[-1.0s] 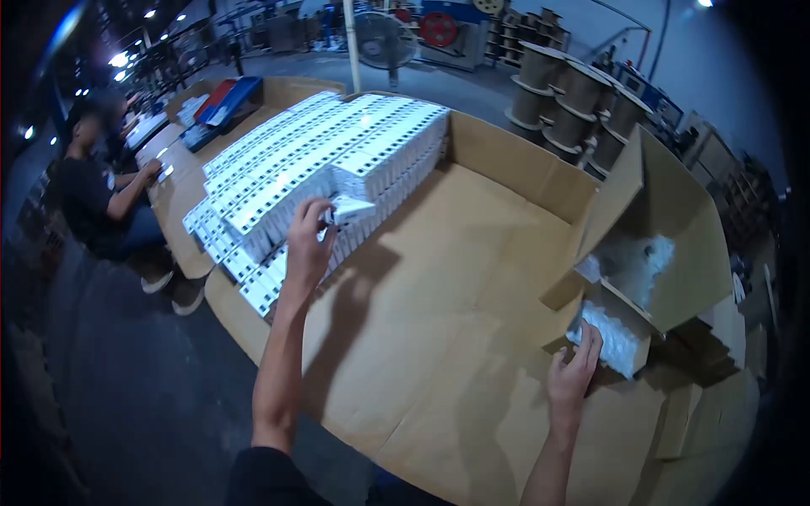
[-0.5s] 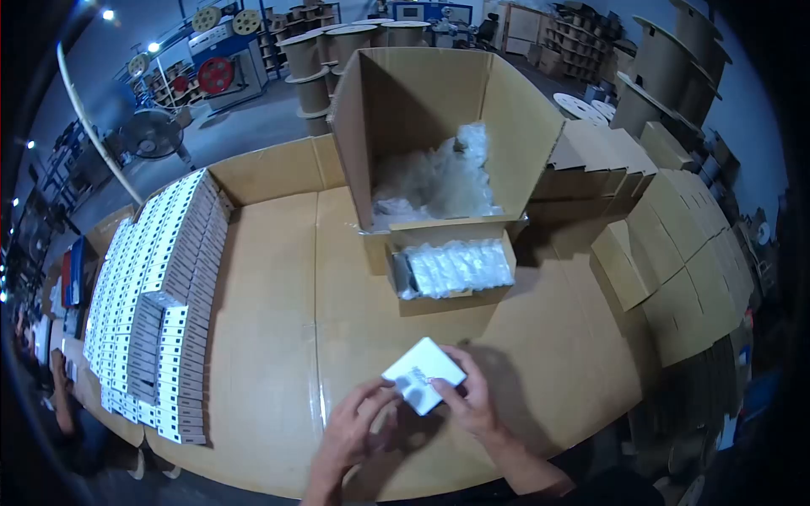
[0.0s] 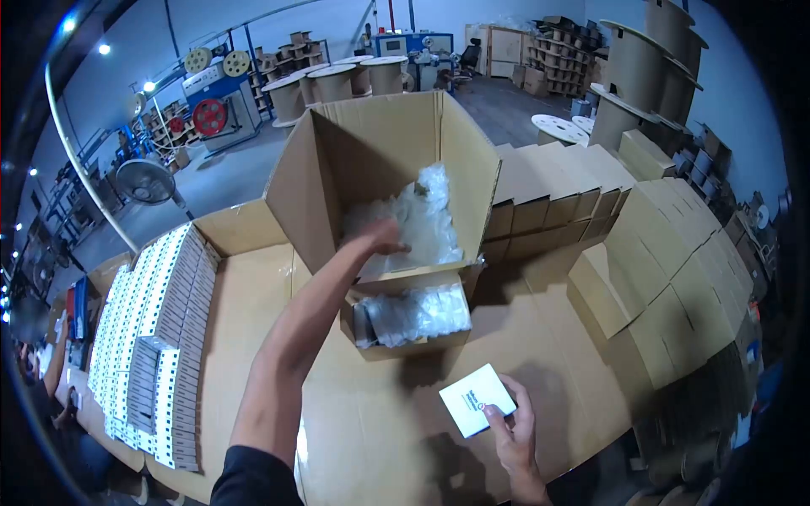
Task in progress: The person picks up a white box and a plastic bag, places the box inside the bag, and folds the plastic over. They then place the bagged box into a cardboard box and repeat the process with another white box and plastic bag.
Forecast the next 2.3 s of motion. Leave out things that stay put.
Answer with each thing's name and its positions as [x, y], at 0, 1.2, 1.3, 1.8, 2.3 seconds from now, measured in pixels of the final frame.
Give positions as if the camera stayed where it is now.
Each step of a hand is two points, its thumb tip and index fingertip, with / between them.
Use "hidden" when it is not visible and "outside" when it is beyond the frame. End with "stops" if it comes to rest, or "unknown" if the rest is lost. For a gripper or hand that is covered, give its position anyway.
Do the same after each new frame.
small white square box: [477, 400] [382, 419] [389, 417] [407, 429] [404, 435]
clear plastic bag: hidden [372, 461] [373, 465] [385, 454] [396, 461]
left hand: [404, 253]/[395, 239] [339, 456]/[356, 456] [340, 460]/[355, 461] [351, 459]/[369, 460] [366, 466]/[370, 453]
right hand: [488, 407]/[500, 378] [397, 428]/[394, 432] [399, 428]/[399, 429] [410, 432]/[405, 432] [422, 425]/[412, 436]

